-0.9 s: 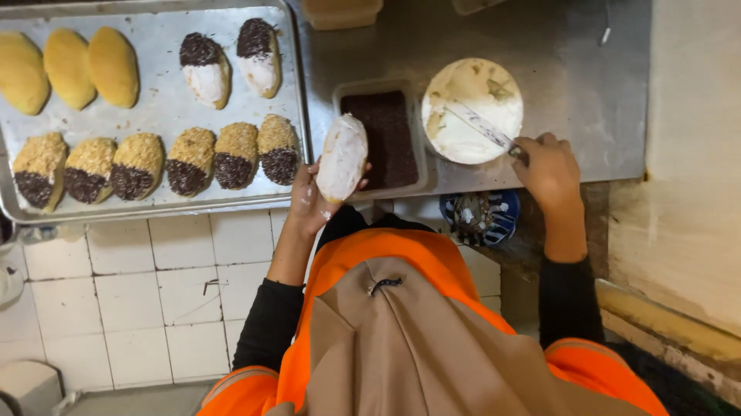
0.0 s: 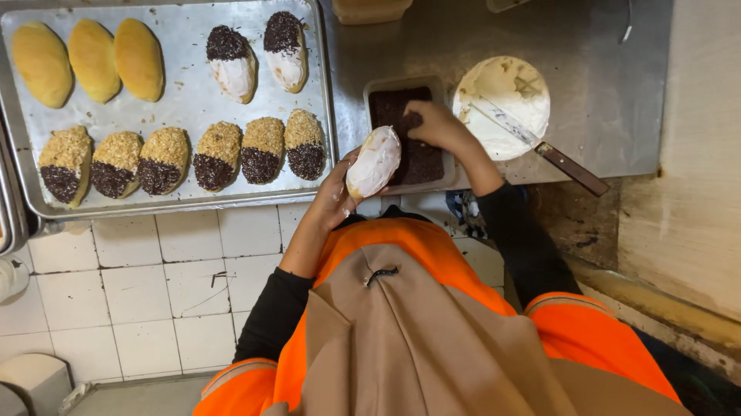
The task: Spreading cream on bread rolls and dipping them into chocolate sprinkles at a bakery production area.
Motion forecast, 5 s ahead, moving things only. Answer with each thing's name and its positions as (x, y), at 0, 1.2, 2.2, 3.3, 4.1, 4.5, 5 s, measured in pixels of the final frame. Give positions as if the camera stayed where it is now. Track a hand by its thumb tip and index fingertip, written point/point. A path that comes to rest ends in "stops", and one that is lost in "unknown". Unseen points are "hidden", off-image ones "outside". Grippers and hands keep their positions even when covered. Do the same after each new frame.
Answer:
cream-covered bread roll: (374, 162) (385, 157) (384, 155) (393, 151) (389, 161) (398, 152) (399, 151)
left hand: (354, 157)/(369, 144) (369, 144)/(377, 138) (367, 144)/(377, 138) (376, 138)/(388, 132) (372, 153)/(384, 144) (378, 147)/(391, 141) (380, 140)/(393, 135)
right hand: (412, 138)/(406, 121) (415, 162)/(407, 128) (415, 165)/(398, 117) (432, 127)/(399, 111) (397, 102)/(397, 102) (430, 105)/(412, 102) (434, 116)/(402, 111)

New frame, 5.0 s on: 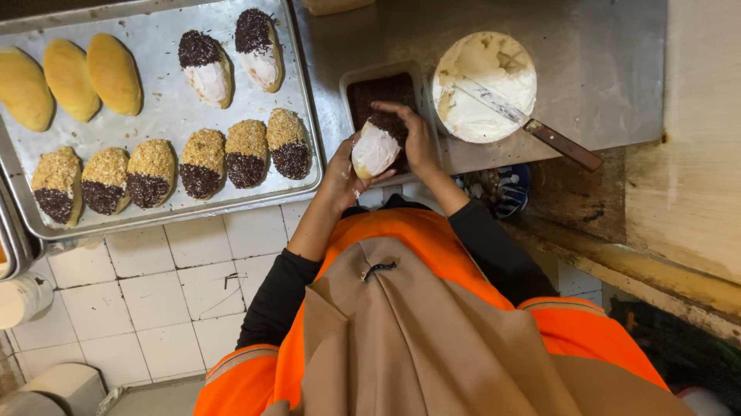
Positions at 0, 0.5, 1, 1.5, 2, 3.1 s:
cream-covered bread roll: (379, 146) (384, 156) (206, 94) (151, 80) (159, 84) (159, 84)
plain golden bread roll: (115, 74) (115, 74) (115, 74) (115, 74) (115, 74) (88, 70)
left hand: (357, 138)/(371, 131) (368, 144)/(380, 141) (175, 120)/(193, 111) (128, 93)/(144, 83) (125, 102)/(134, 112) (64, 86)/(82, 84)
right hand: (407, 109)/(374, 106) (407, 97)/(386, 89) (390, 116)/(382, 107) (383, 117)/(376, 113) (374, 113)/(366, 110) (388, 146)/(385, 129)

